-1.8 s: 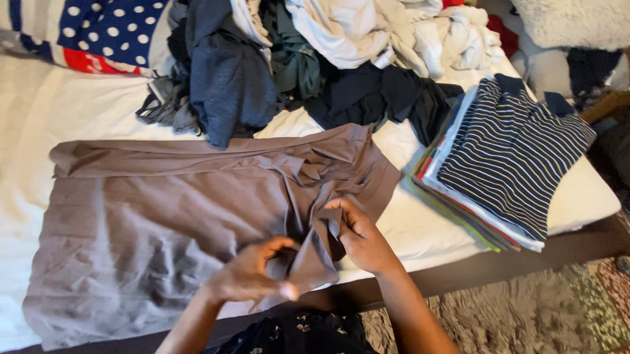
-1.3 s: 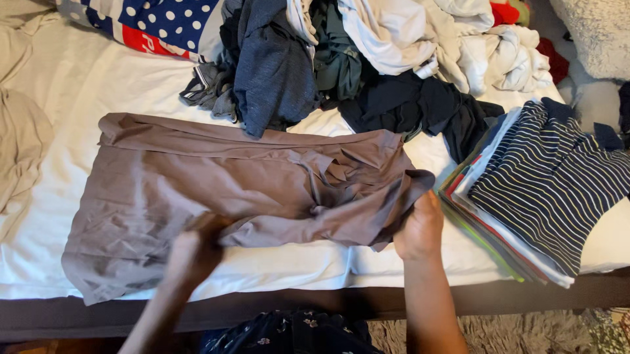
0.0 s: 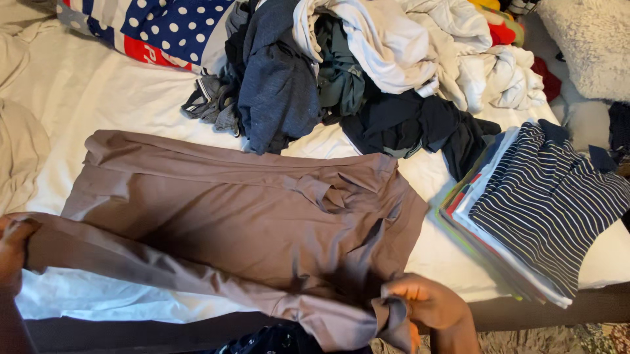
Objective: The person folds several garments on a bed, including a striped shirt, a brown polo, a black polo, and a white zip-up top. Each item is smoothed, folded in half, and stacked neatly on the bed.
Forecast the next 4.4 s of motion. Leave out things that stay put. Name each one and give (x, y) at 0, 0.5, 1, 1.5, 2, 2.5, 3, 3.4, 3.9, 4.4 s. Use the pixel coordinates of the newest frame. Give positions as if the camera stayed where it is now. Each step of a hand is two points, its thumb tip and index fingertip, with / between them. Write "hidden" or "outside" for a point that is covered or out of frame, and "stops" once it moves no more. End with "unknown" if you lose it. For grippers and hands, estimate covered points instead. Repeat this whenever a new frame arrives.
brown polo shirt: (246, 226) (244, 209) (244, 211) (225, 231) (226, 229) (221, 232) (239, 235) (236, 238) (238, 241) (262, 241)
left hand: (41, 219)/(50, 233) (103, 193)/(79, 198) (96, 211)/(73, 223) (141, 201)/(123, 182) (203, 190)/(206, 168) (104, 208)/(98, 193) (77, 210)/(83, 202) (63, 222)/(72, 218) (98, 208)/(46, 220) (138, 167)/(138, 164)
right hand: (399, 307)/(393, 312) (380, 222)/(377, 224) (391, 248)/(385, 249) (379, 219)/(389, 223) (385, 159)/(383, 160) (380, 233)/(388, 235) (344, 229)/(361, 205) (357, 251)/(364, 236) (285, 222)/(309, 190) (288, 230)/(304, 202)

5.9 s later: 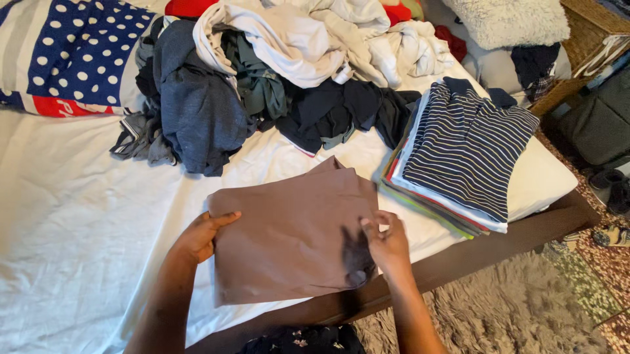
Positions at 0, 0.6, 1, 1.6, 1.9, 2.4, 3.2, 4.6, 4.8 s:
brown polo shirt: (293, 234) (322, 218) (419, 175) (495, 135) (482, 144) (479, 151) (477, 157) stops
black polo shirt with red and white trim: (330, 112) (330, 112) (330, 112) (330, 112) (330, 112) (330, 112) (330, 112) (328, 72) (316, 40)
left hand: (239, 213)/(240, 210) (394, 183)/(392, 191) (480, 177)/(477, 170) (479, 181)/(492, 179) (482, 197)/(496, 193) (439, 197)/(453, 185) (350, 195)/(356, 176) outside outside
right hand: (365, 223)/(376, 215) (355, 184)/(321, 178) (410, 146)/(378, 132) (584, 113)/(548, 92) (537, 176)/(510, 164) (509, 190)/(505, 182) (424, 173)/(454, 155) (325, 169)/(344, 156) (327, 166)/(344, 155)

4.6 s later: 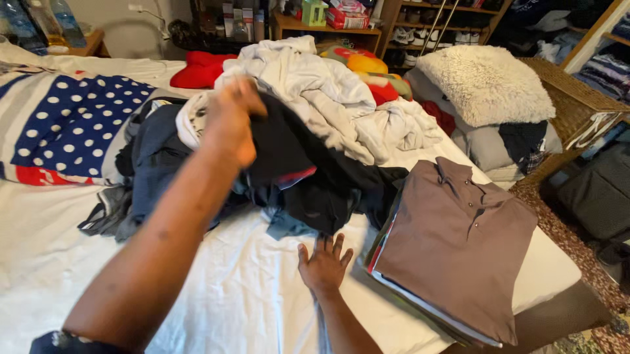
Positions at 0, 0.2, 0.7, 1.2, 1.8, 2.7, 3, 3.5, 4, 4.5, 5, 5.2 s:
black polo shirt with red and white trim: (290, 162) (265, 143) (244, 262) (253, 257) (219, 282) (129, 325) (45, 351) outside (189, 297) (183, 298) (184, 302) (165, 304)
left hand: (248, 94)/(243, 95) (197, 61)/(176, 48) (157, 242)/(170, 225) (209, 304)/(228, 299) (56, 256)/(97, 253) (1, 310)/outside outside outside (92, 287)/(67, 264) outside/(169, 319) outside outside
right hand: (302, 247)/(323, 231) (302, 245)/(322, 231) (283, 245)/(245, 237) (263, 204)/(233, 203) (312, 263)/(296, 257) (299, 268)/(287, 263) (350, 297)/(363, 259) (373, 342)/(446, 321) (273, 273)/(304, 245) outside outside outside/(269, 335)

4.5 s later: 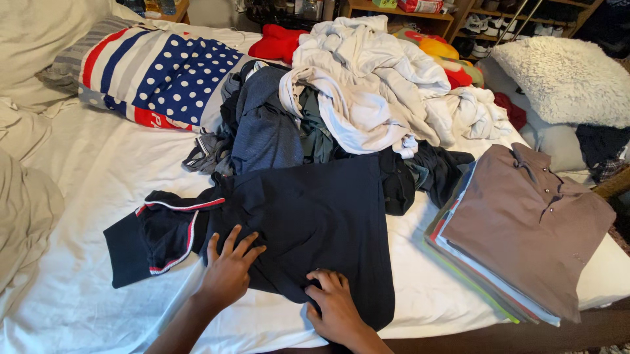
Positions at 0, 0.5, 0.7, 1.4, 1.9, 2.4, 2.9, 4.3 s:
black polo shirt with red and white trim: (281, 231) (281, 235) (271, 232) (258, 209) (246, 179) (267, 244) (279, 252) (273, 252)
left hand: (242, 272)/(265, 247) (213, 282)/(228, 269) (173, 267)/(177, 264) (163, 191)/(191, 204) (96, 199)/(88, 185) (117, 311)/(103, 303) (95, 311)/(100, 303) (130, 270)/(132, 274)
right hand: (306, 310)/(307, 293) (318, 304)/(332, 290) (348, 293)/(347, 272) (358, 193)/(339, 213) (411, 190)/(417, 163) (419, 303)/(415, 286) (452, 287)/(453, 269) (428, 263)/(431, 258)

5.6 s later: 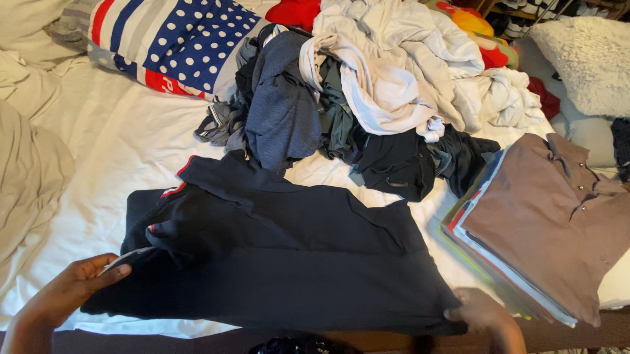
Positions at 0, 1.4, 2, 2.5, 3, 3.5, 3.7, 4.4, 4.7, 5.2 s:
black polo shirt with red and white trim: (276, 256) (284, 252) (278, 258) (278, 274) (283, 269) (272, 250) (268, 254) (284, 252) (280, 249) (294, 246)
left hand: (123, 270)/(124, 275) (262, 206)/(261, 188) (182, 180)/(180, 166) (174, 256)/(153, 260) (172, 184)/(158, 194) (146, 178)/(147, 184) (164, 207)/(145, 204) (187, 222)/(166, 203) (280, 223)/(261, 195) (311, 252)/(297, 220)
right hand: (444, 315)/(444, 306) (430, 215)/(431, 210) (441, 217)/(453, 215) (449, 274)/(450, 266) (424, 233)/(425, 225) (414, 220)/(429, 203) (407, 241)/(407, 226) (438, 244)/(452, 239) (415, 235)/(429, 237) (421, 208)/(420, 192)

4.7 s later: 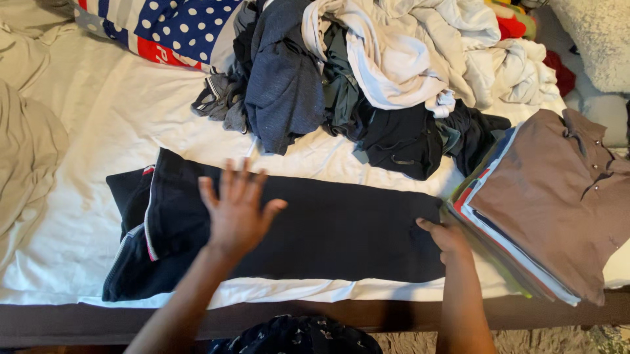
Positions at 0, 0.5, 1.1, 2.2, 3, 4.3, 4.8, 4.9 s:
black polo shirt with red and white trim: (281, 228) (294, 227) (213, 226) (208, 225) (215, 233) (286, 218) (462, 170) (528, 149)
left hand: (280, 204)/(260, 173) (312, 235)/(298, 201) (301, 234)/(291, 206) (297, 263)/(298, 235) (172, 177)/(156, 174) (262, 189)/(253, 177) (473, 143)/(542, 163) (511, 122)/(587, 140)
right hand: (420, 220)/(434, 222) (432, 193)/(431, 176) (174, 230)/(195, 186) (267, 211)/(291, 184) (294, 205)/(308, 211) (335, 169)/(339, 156) (568, 220)/(566, 179) outside

